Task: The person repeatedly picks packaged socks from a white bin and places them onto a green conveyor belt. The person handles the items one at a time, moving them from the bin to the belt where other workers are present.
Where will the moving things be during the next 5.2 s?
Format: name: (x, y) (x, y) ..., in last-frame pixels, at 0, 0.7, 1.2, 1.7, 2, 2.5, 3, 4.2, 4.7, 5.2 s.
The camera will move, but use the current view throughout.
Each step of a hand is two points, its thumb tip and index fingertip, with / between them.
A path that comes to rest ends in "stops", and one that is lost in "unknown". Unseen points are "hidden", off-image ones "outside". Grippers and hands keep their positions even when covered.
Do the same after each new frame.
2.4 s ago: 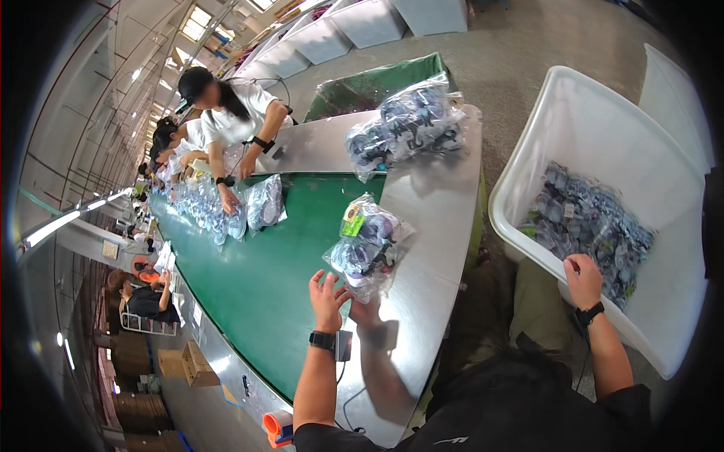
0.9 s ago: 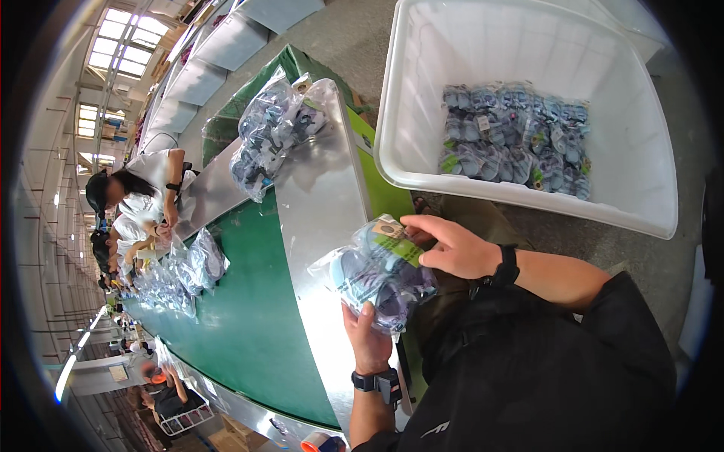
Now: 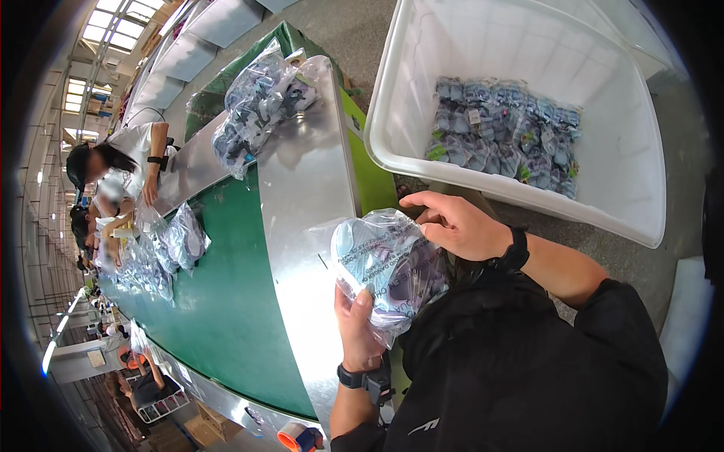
clear bag of blue-purple footwear: (387, 271) (388, 270) (500, 144) (509, 130) (455, 84) stops
clear bag of blue-purple footwear: (187, 235) (187, 235) (187, 235) (187, 235) (187, 235) (187, 235) (187, 235) (231, 242) (247, 247) (265, 255)
left hand: (367, 291)/(356, 259) (364, 287)/(377, 257) (337, 283)/(335, 269) (336, 285)/(330, 276) (335, 286)/(329, 277) (337, 287)/(329, 273) (321, 275)/(322, 264) (264, 250)/(255, 244) (229, 272)/(245, 253) (245, 287)/(257, 262)
right hand: (426, 230)/(405, 205) (434, 258)/(414, 220) (530, 129)/(527, 126) (523, 101)/(529, 115) (498, 71)/(512, 69) (483, 192)/(485, 179) (489, 177)/(492, 172) (491, 174)/(495, 171) (489, 175)/(491, 171) (481, 174)/(478, 169)

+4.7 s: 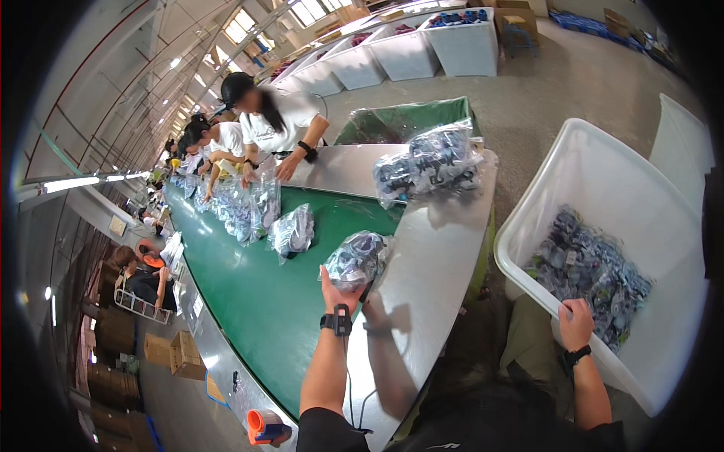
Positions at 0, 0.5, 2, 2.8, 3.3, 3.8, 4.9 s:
clear bag of blue-purple footwear: (358, 261) (383, 277) (453, 324) (446, 297) (431, 256) stops
clear bag of blue-purple footwear: (293, 232) (293, 232) (293, 232) (293, 232) (293, 232) (318, 241) (317, 260)
left hand: (324, 268)/(343, 263) (341, 289)/(361, 277) (405, 347)/(430, 326) (409, 295)/(439, 289) (344, 256)/(339, 251) (304, 252)/(290, 259) (306, 279)/(303, 272)
right hand: (564, 309)/(567, 306) (561, 304)/(561, 299) (481, 341)/(483, 301) (509, 309)/(495, 295) (561, 316)/(557, 308) (546, 329)/(546, 317) (564, 309)/(564, 301)

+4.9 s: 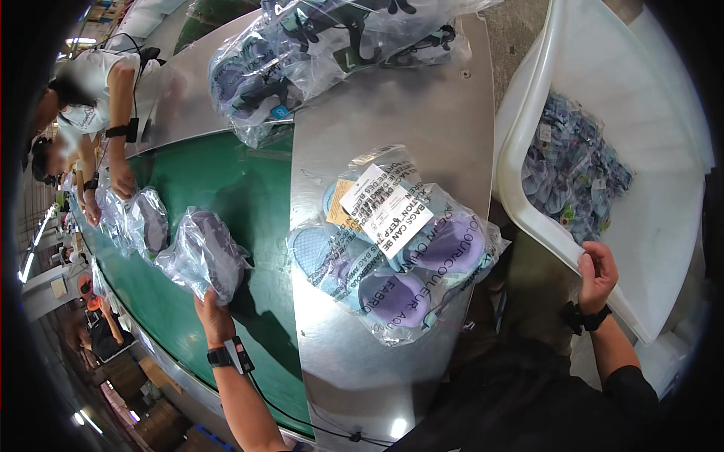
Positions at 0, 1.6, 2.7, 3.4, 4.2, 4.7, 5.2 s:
clear bag of blue-purple footwear: (205, 255) (278, 294) (464, 415) (499, 401) (641, 249) (653, 255) (653, 255)
left hand: (208, 289)/(201, 271) (267, 327)/(242, 302) (442, 450)/(354, 402) (476, 451)/(382, 402) (450, 381)/(448, 348) (445, 361)/(441, 333) (410, 355)/(404, 327)
right hand: (586, 256)/(586, 245) (570, 232)/(572, 221) (516, 364)/(484, 341) (538, 382)/(515, 342) (656, 270)/(653, 241) (633, 231)/(630, 221) (468, 261)/(457, 210)

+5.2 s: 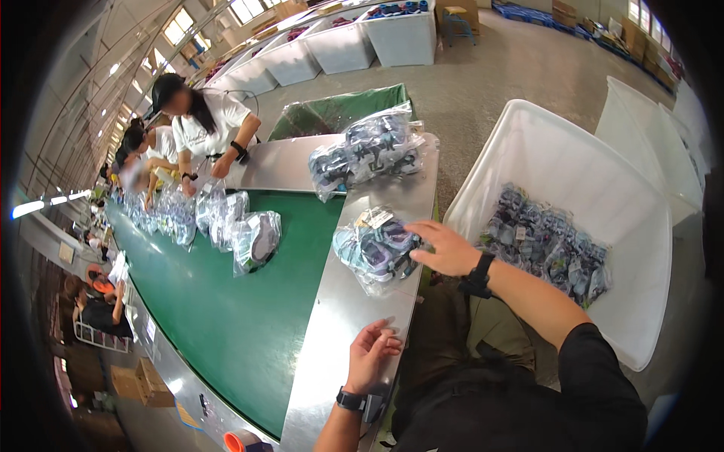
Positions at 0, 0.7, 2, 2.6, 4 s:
clear bag of blue-purple footwear: (378, 246) (382, 264) (323, 158) stops
clear bag of blue-purple footwear: (257, 241) (257, 241) (257, 241) (276, 247) (419, 307)
left hand: (384, 334)/(384, 320) (360, 279)/(338, 258) (268, 190)/(261, 189) (269, 263)/(263, 272) (394, 341)/(374, 296)
right hand: (417, 255)/(410, 229) (479, 287)/(475, 268) (514, 288)/(519, 275) (516, 286)/(519, 275) (460, 327)/(458, 291)

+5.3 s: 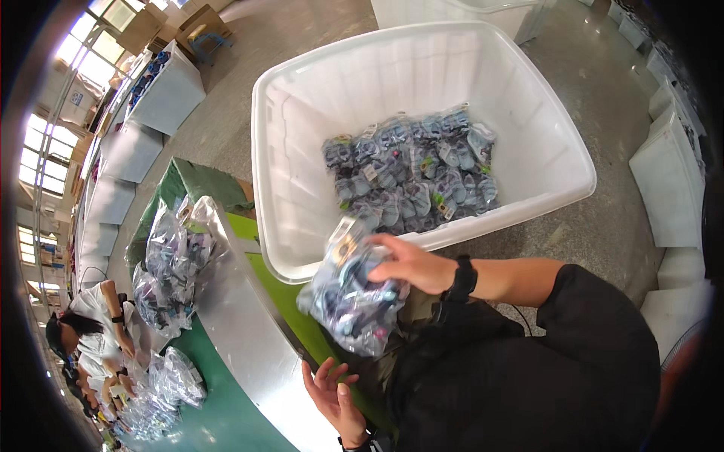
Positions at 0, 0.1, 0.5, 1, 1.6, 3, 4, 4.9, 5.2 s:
clear bag of blue-purple footwear: (354, 290) (369, 257) (425, 200) (455, 149) stops
clear bag of blue-purple footwear: (183, 377) (183, 377) (183, 377) (183, 377) (183, 377) (226, 375) (297, 363) (296, 407) (296, 403)
left hand: (341, 384)/(303, 363) (343, 382)/(309, 363) (341, 382)/(316, 368) (333, 389)/(322, 378) (260, 383)/(247, 377) (248, 387)/(238, 393) (295, 390)/(259, 376) (281, 410)/(288, 387) (280, 410)/(279, 389)
right hand: (374, 277)/(363, 249) (393, 245)/(383, 216) (441, 178)/(436, 166) (473, 142)/(478, 132) (433, 234)/(424, 219) (430, 228)/(429, 217) (327, 338)/(317, 315) (323, 417)/(291, 392) (313, 404)/(299, 378)

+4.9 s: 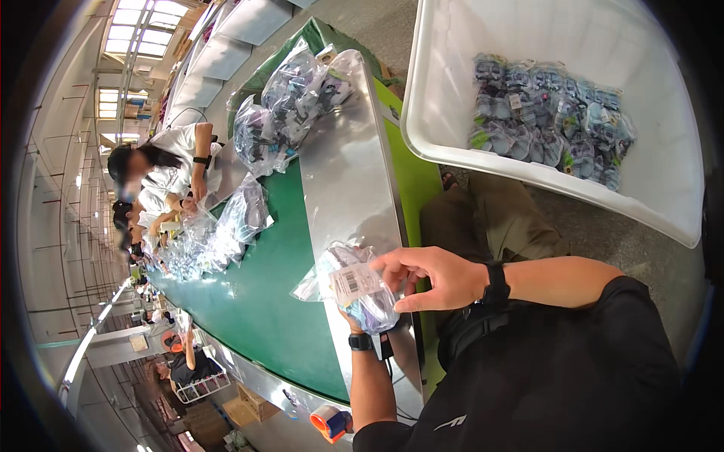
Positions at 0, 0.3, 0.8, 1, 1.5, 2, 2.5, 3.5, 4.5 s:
clear bag of blue-purple footwear: (356, 288) (360, 284) (445, 235) (525, 149) (582, 127) (573, 120) stops
clear bag of blue-purple footwear: (246, 209) (246, 209) (246, 209) (246, 209) (246, 209) (246, 209) (267, 207) (288, 222) (368, 232)
left hand: (336, 286)/(354, 266) (337, 286)/(346, 264) (395, 280)/(383, 249) (385, 274)/(384, 254) (369, 277)/(370, 264) (320, 259)/(309, 251) (261, 223)/(252, 229) (306, 246)/(292, 244) (353, 265)/(327, 247)
right hand: (398, 307)/(377, 267) (395, 288)/(392, 255) (485, 208)/(471, 178) (565, 142)/(552, 115) (586, 130)/(589, 119) (538, 177)/(539, 162) (537, 180)/(541, 167) (530, 178)/(536, 169) (433, 212)/(432, 194)

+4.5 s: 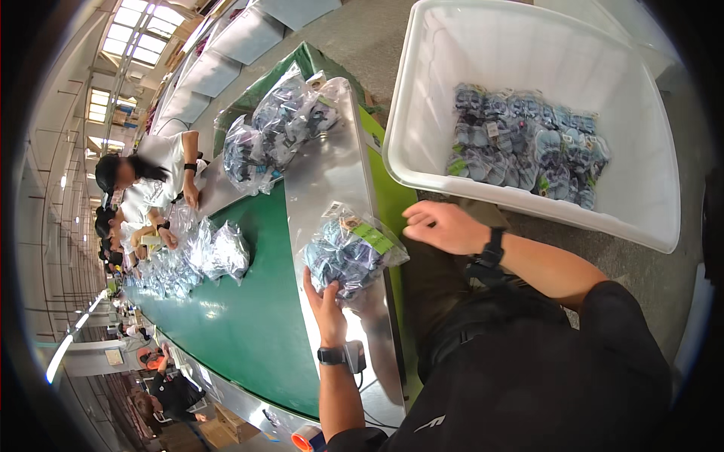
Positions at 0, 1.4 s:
clear bag of blue-purple footwear: (348, 253) (453, 198)
left hand: (334, 285)/(308, 267) (395, 290)/(373, 260)
right hand: (411, 233)/(410, 217) (485, 183)/(472, 164)

